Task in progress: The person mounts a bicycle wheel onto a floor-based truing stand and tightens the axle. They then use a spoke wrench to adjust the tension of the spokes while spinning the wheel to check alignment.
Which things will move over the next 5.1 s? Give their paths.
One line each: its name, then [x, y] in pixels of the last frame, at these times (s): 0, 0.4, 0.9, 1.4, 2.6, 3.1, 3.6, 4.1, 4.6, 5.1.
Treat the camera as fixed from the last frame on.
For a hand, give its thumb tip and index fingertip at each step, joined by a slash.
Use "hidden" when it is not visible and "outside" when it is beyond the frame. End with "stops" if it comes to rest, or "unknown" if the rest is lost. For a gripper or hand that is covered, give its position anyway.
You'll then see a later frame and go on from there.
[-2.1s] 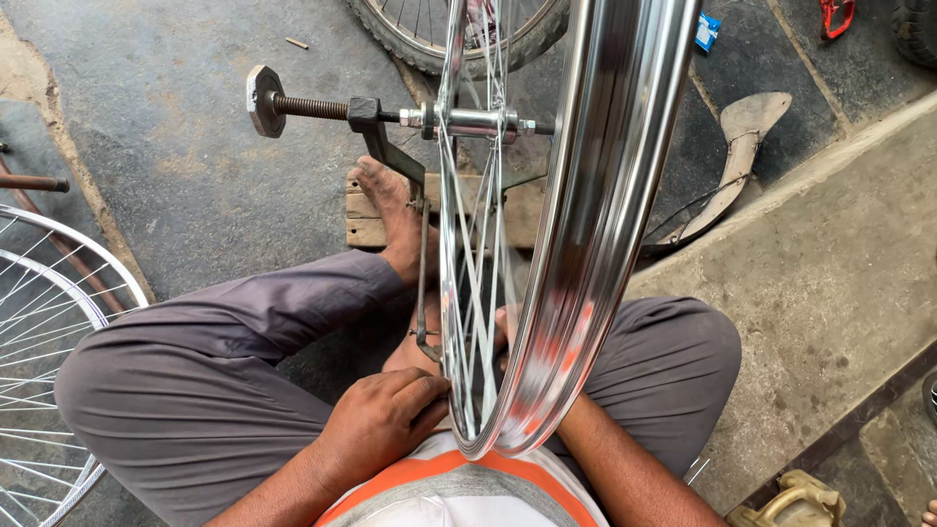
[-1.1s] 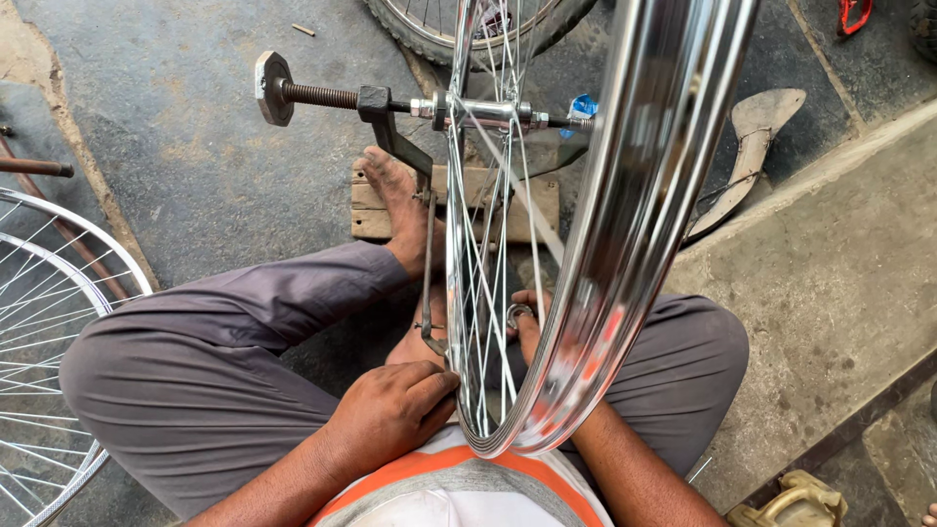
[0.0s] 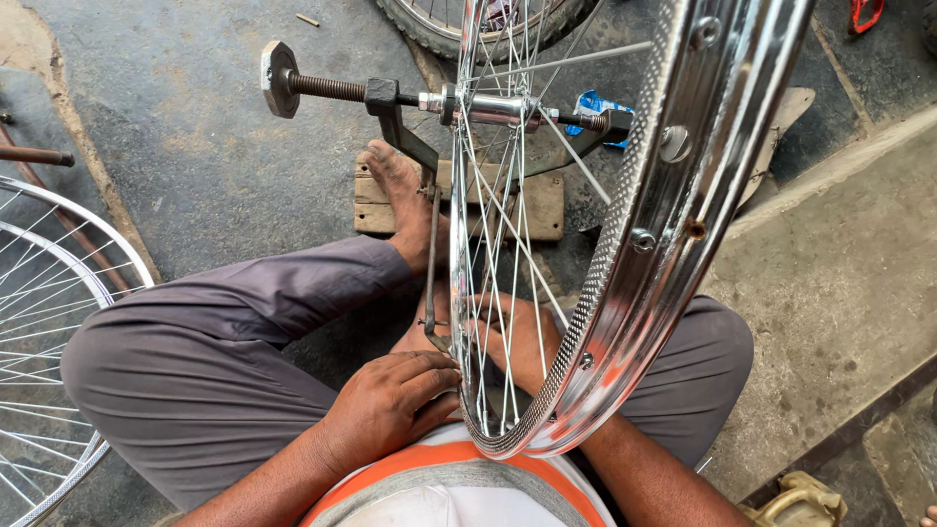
chrome spoked bicycle wheel: [615, 220] [605, 220] [605, 218] [611, 220] [598, 219] [576, 217] [590, 215] [578, 221] [596, 219] [586, 220]
small round metal spoke wrench: [474, 325] [472, 319] [482, 307] [467, 311] [466, 331] [453, 318] [460, 350] [457, 299] [460, 348] [464, 359]
left hand: [456, 410]/[453, 378] [456, 407]/[454, 373] [456, 406]/[454, 377] [458, 405]/[454, 374] [457, 409]/[455, 376] [453, 326]/[445, 303] [453, 355]/[477, 338] [473, 311]/[450, 286] [470, 358]/[476, 339] [476, 307]/[449, 287]
right hand: [468, 326]/[474, 305] [465, 325]/[473, 301] [484, 308]/[487, 294] [472, 307]/[471, 299] [457, 331]/[476, 315] [465, 319]/[447, 305] [480, 447]/[488, 405] [473, 433]/[475, 379] [483, 446]/[486, 414] [473, 429]/[476, 384]

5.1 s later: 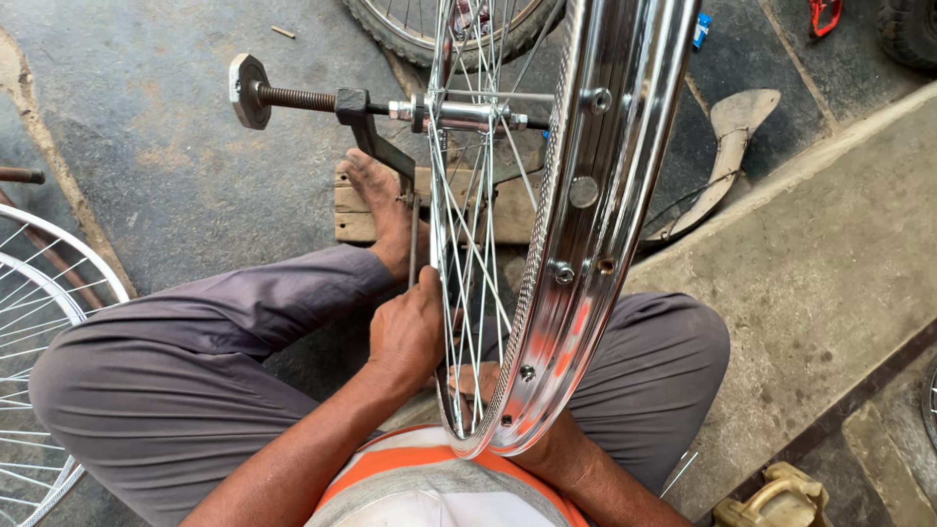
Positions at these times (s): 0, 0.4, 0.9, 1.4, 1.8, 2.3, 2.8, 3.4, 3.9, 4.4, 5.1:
small round metal spoke wrench: [445, 364] [449, 374] [431, 333] [436, 320] [433, 319] [439, 310] [409, 282] [436, 339] [439, 348] [441, 358] [439, 299]
left hand: [458, 312]/[430, 293] [433, 372]/[463, 360] [435, 344]/[430, 328] [436, 330]/[436, 307] [442, 334]/[439, 301] [440, 314]/[456, 295] [408, 277]/[409, 262] [438, 347]/[455, 332] [452, 300]/[432, 292] [436, 368]/[468, 349] [445, 303]/[436, 277]
right hand: [456, 433]/[457, 389] [476, 474]/[477, 443] [460, 433]/[460, 394] [463, 443]/[470, 402] [464, 445]/[469, 407] [462, 445]/[464, 411] [471, 448]/[475, 420] [470, 473]/[472, 432] [462, 455]/[470, 422] [470, 463]/[476, 423] [458, 406]/[455, 372]

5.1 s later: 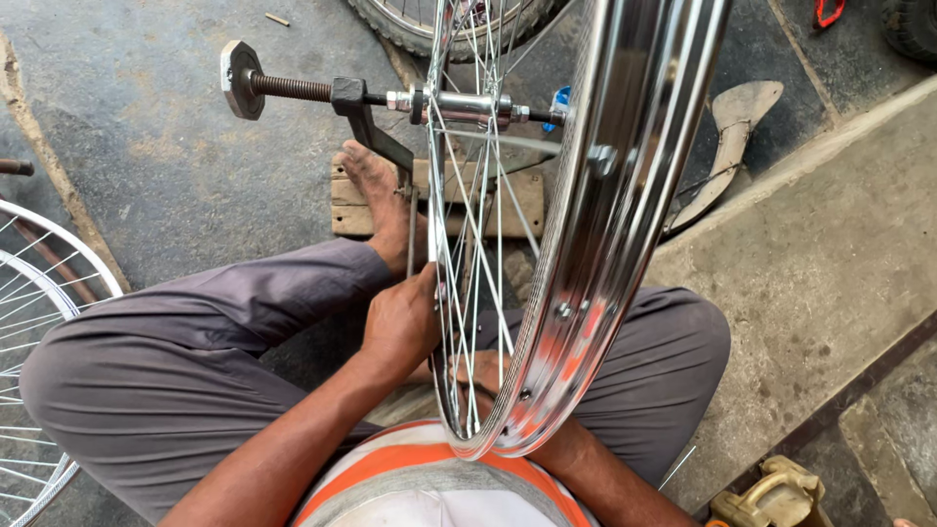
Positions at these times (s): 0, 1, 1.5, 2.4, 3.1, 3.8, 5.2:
small round metal spoke wrench: [438, 293] [411, 309] [435, 309] [436, 308] [441, 301] [434, 323] [448, 378]
left hand: [444, 297]/[436, 271] [425, 320]/[417, 292] [433, 320]/[437, 294] [438, 320]/[432, 296] [433, 306]/[449, 300] [432, 310]/[438, 304] [440, 380]/[467, 367]
right hand: [458, 401]/[455, 367] [459, 429]/[461, 399] [460, 436]/[462, 398] [458, 432]/[462, 384] [461, 440]/[465, 402] [466, 453]/[473, 425] [482, 443]/[482, 413]

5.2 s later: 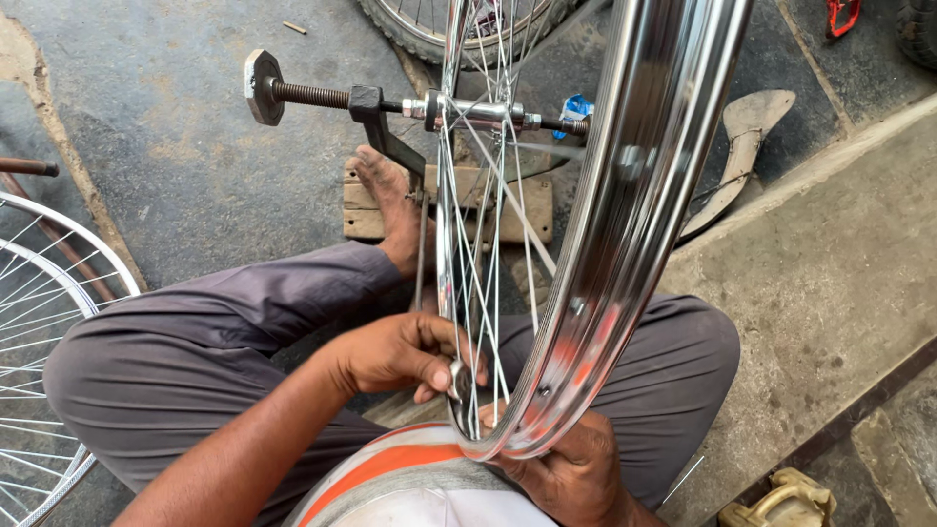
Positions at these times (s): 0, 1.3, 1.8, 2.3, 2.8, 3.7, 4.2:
chrome spoked bicycle wheel: [586, 222] [580, 228] [575, 227] [565, 232] [580, 230] [577, 228] [589, 227]
small round metal spoke wrench: [457, 381] [445, 310] [453, 374] [443, 316] [446, 335] [441, 304] [443, 314]
left hand: [449, 382]/[476, 370] [456, 322]/[439, 305] [455, 374]/[481, 355] [448, 330]/[439, 313] [442, 336]/[446, 324] [438, 309]/[443, 295] [448, 321]/[447, 297]
right hand: [490, 446]/[490, 416] [468, 394]/[459, 369] [472, 454]/[481, 422] [464, 421]/[463, 395] [474, 429]/[472, 398] [476, 437]/[472, 399] [463, 423]/[460, 386]

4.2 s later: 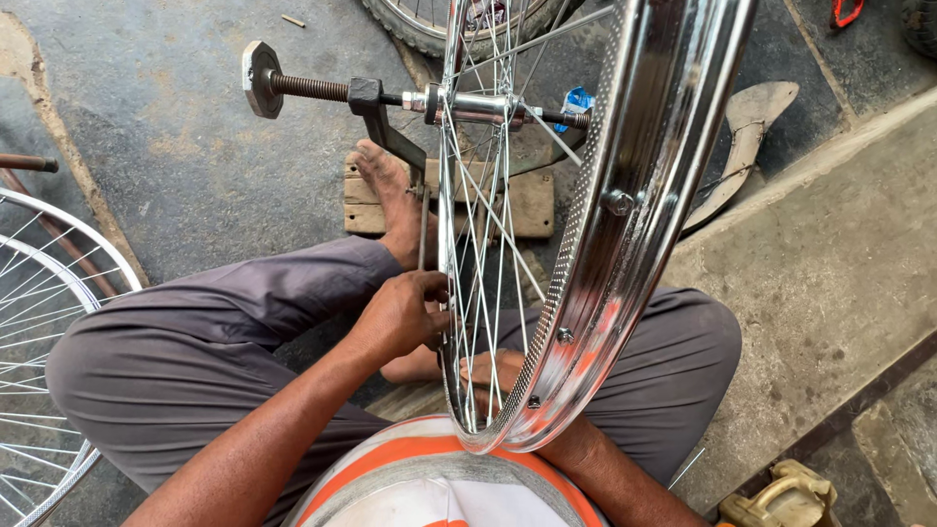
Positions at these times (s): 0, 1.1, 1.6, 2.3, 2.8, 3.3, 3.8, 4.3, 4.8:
small round metal spoke wrench: [444, 307] [442, 308] [446, 311] [445, 333] [446, 279] [447, 350] [442, 291] [365, 279] [377, 296]
left hand: [448, 315]/[447, 290] [439, 312]/[444, 301] [445, 317]/[441, 306] [441, 345]/[472, 328] [460, 285]/[437, 269] [443, 358]/[472, 346] [454, 300]/[444, 278] [381, 285]/[373, 261] [390, 307]/[384, 283]
right hand: [464, 415]/[461, 379] [471, 441]/[478, 406] [468, 434]/[473, 406] [472, 445]/[478, 413] [462, 429]/[469, 395] [483, 468]/[491, 430] [458, 420]/[463, 385] [463, 384]/[458, 341] [462, 422]/[459, 380]

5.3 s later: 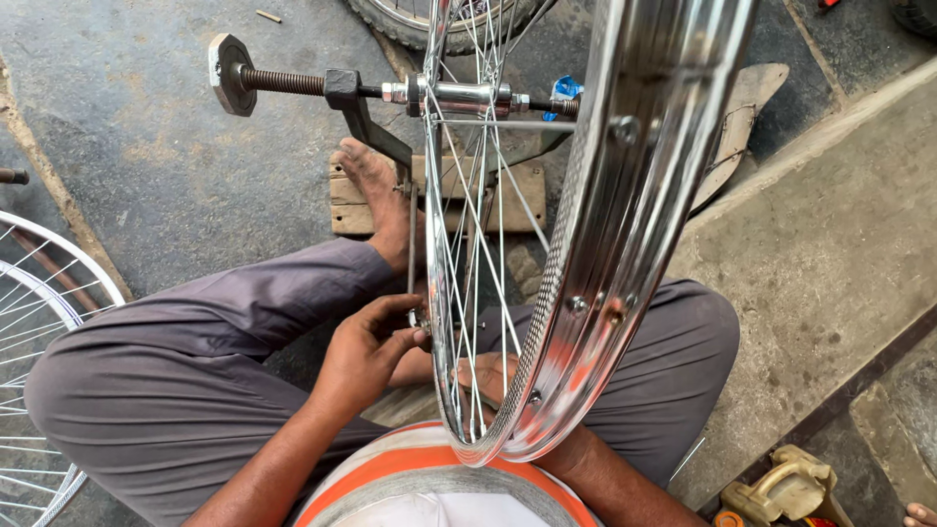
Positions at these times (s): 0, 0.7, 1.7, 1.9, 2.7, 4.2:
small round metal spoke wrench: [414, 318] [437, 312] [431, 288] [437, 303] [443, 301] [439, 322]
left hand: [420, 333]/[422, 302] [447, 328]/[436, 298] [431, 289]/[424, 276] [438, 308]/[449, 296] [444, 314]/[470, 316] [440, 336]/[452, 318]
right hand: [464, 408]/[458, 371] [462, 426]/[461, 380] [465, 450]/[470, 415] [469, 443]/[475, 405] stops

